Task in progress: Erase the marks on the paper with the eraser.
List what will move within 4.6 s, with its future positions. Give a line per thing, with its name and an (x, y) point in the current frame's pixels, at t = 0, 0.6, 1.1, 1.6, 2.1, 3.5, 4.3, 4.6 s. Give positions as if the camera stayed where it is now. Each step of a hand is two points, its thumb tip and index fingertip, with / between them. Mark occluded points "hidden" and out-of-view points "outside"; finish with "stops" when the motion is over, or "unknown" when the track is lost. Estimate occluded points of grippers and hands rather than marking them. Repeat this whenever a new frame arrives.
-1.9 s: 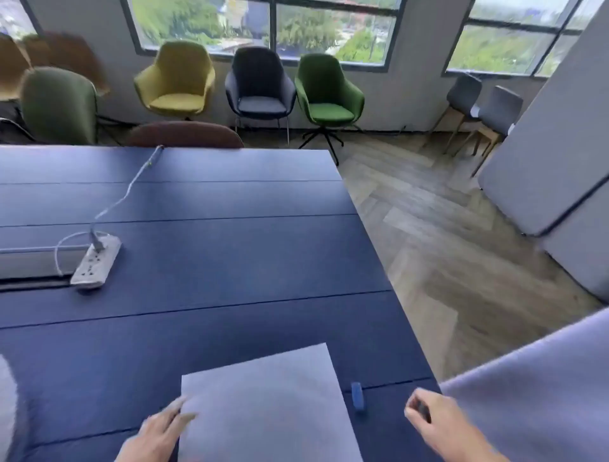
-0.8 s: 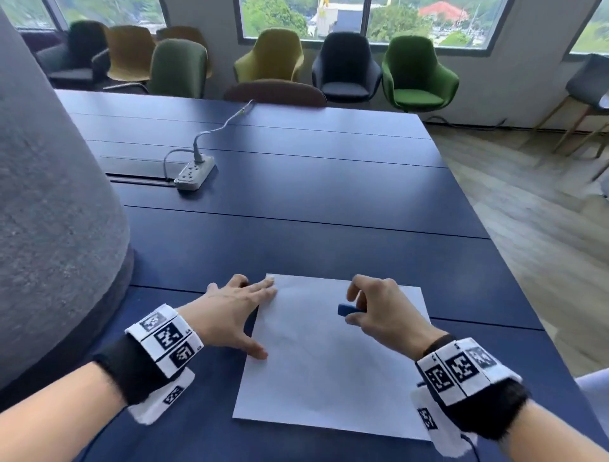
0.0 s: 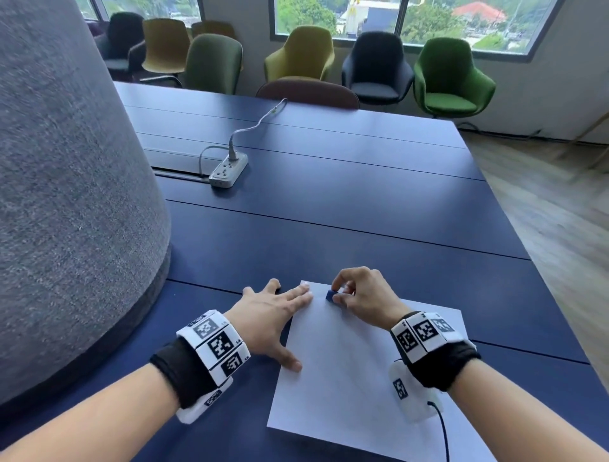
small blue eraser: (332, 296) (327, 298) (326, 318) (326, 329) (323, 342) (310, 376) (324, 396) (317, 384)
white sheet of paper: (379, 367) (380, 363) (380, 373) (382, 377) stops
left hand: (300, 370)/(314, 294) (301, 369)/(318, 296) (295, 387)/(318, 301) (295, 396)/(317, 305) (294, 395)/(316, 304) (293, 401)/(317, 304) stops
right hand: (335, 298)/(333, 296) (334, 301)/(328, 301) (333, 320)/(327, 320) (330, 325)/(324, 327) (326, 338)/(321, 339) (316, 370)/(303, 372) (330, 384)/(311, 390) (326, 374)/(307, 380)

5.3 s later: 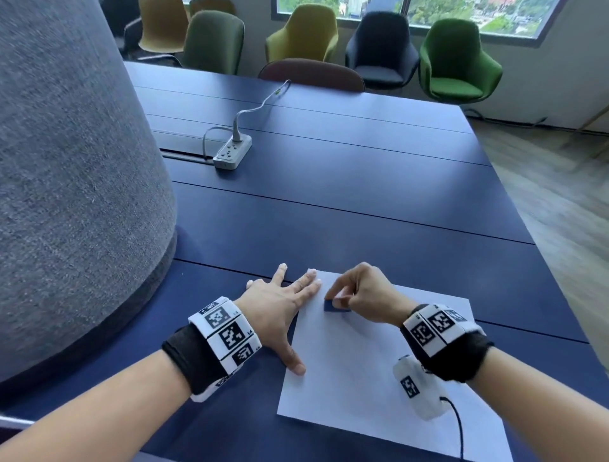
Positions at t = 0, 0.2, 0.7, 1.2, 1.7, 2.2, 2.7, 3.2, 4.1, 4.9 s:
small blue eraser: (332, 306) (331, 298) (327, 293) (338, 286) (337, 296) (334, 318) (337, 311) (332, 331) (334, 349) (347, 384)
left hand: (300, 375)/(320, 280) (300, 376)/(320, 280) (300, 375)/(320, 279) (299, 379)/(319, 282) (299, 380)/(325, 286) (299, 380)/(325, 287) (298, 380)/(325, 287) stops
right hand: (336, 301)/(328, 300) (336, 294)/(328, 293) (328, 294)/(325, 291) (341, 286)/(335, 286) (342, 295)/(335, 295) (341, 317)/(332, 317) (342, 311)/(334, 311) (337, 330)/(326, 329) (342, 348)/(331, 346) (354, 380)/(341, 380)

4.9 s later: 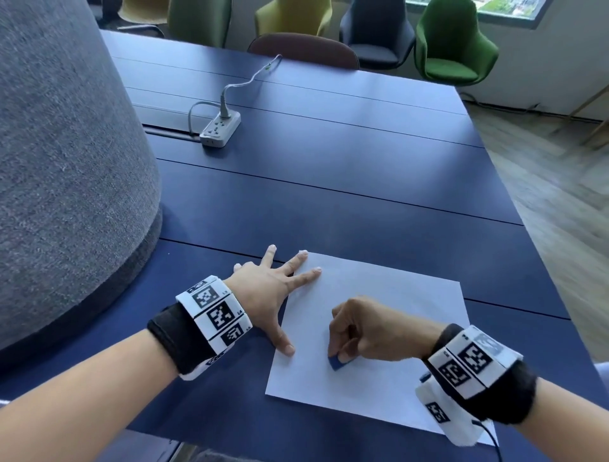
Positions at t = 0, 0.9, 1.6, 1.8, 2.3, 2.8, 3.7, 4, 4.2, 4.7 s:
small blue eraser: (337, 361) (309, 316) (323, 349) (324, 337) (338, 351) (332, 332) (326, 274) (325, 273) (326, 271) (321, 278)
right hand: (344, 357)/(330, 357) (316, 314)/(306, 313) (328, 341)/(315, 340) (330, 332)/(317, 330) (344, 346)/(331, 344) (339, 330)/(326, 330) (333, 275)/(328, 275) (330, 273)/(325, 272) (331, 271)/(327, 272) (323, 278)/(320, 278)

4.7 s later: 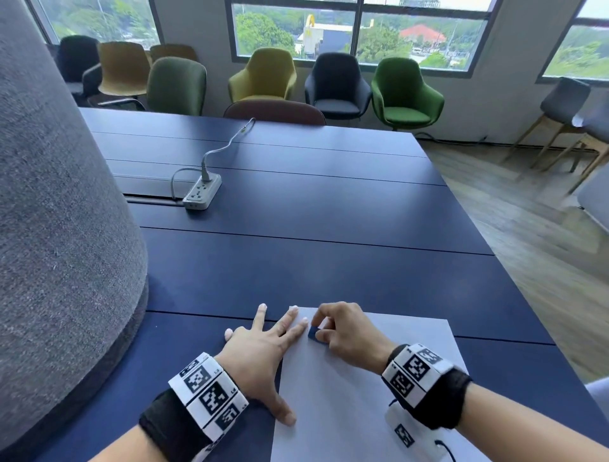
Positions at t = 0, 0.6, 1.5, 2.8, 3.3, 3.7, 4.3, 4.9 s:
small blue eraser: (314, 333) (334, 329) (326, 354) (332, 381) (337, 404) (343, 408) (351, 422) (344, 432)
white sheet of paper: (377, 392) (379, 403) stops
left hand: (288, 427)/(306, 319) (287, 443)/(308, 330) (286, 445)/(312, 333) (289, 440)/(322, 334) stops
right hand: (316, 333)/(313, 333) (337, 328)/(332, 326) (330, 352)/(321, 352) (339, 373)/(324, 375) (346, 396)/(328, 399) (352, 398)/(332, 403) (362, 412)/(342, 421) (359, 423)/(336, 435)

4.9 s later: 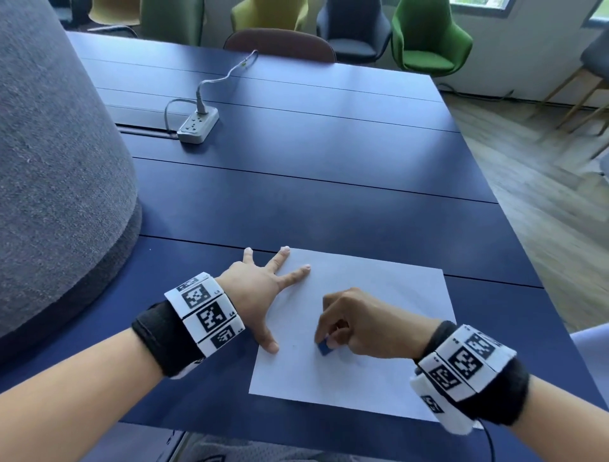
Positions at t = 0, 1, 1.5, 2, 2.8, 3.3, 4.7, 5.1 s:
small blue eraser: (325, 347) (310, 342) (340, 363) (339, 346) (322, 323) (327, 324) (353, 358) (354, 350)
left hand: (272, 353)/(309, 266) (286, 386)/(300, 277) (285, 384)/(308, 279) (286, 385)/(301, 276) (285, 385)/(299, 275) (286, 383)/(300, 274) (285, 384)/(307, 276) (285, 385)/(307, 276)
right hand: (340, 341)/(317, 348) (321, 329)/(300, 338) (353, 348)/(329, 360) (353, 337)/(331, 350) (331, 315)/(315, 319) (339, 316)/(321, 320) (364, 349)/(344, 353) (365, 347)/(349, 349)

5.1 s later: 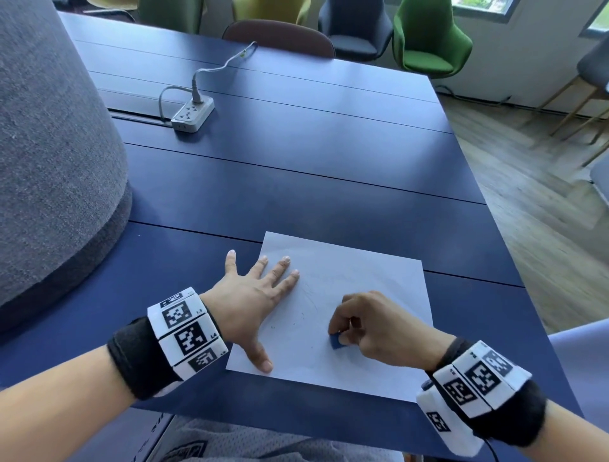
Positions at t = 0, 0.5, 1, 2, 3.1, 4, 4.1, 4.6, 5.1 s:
small blue eraser: (337, 340) (330, 341) (305, 302) (308, 301) (307, 271) (313, 303) (313, 292) (321, 305) (308, 264)
right hand: (347, 337)/(331, 339) (339, 337)/(324, 338) (315, 300)/(300, 299) (318, 296)/(305, 300) (317, 268)/(305, 270) (322, 298)/(311, 302) (324, 288)/(312, 292) (335, 299)/(321, 305) (317, 264)/(308, 264)

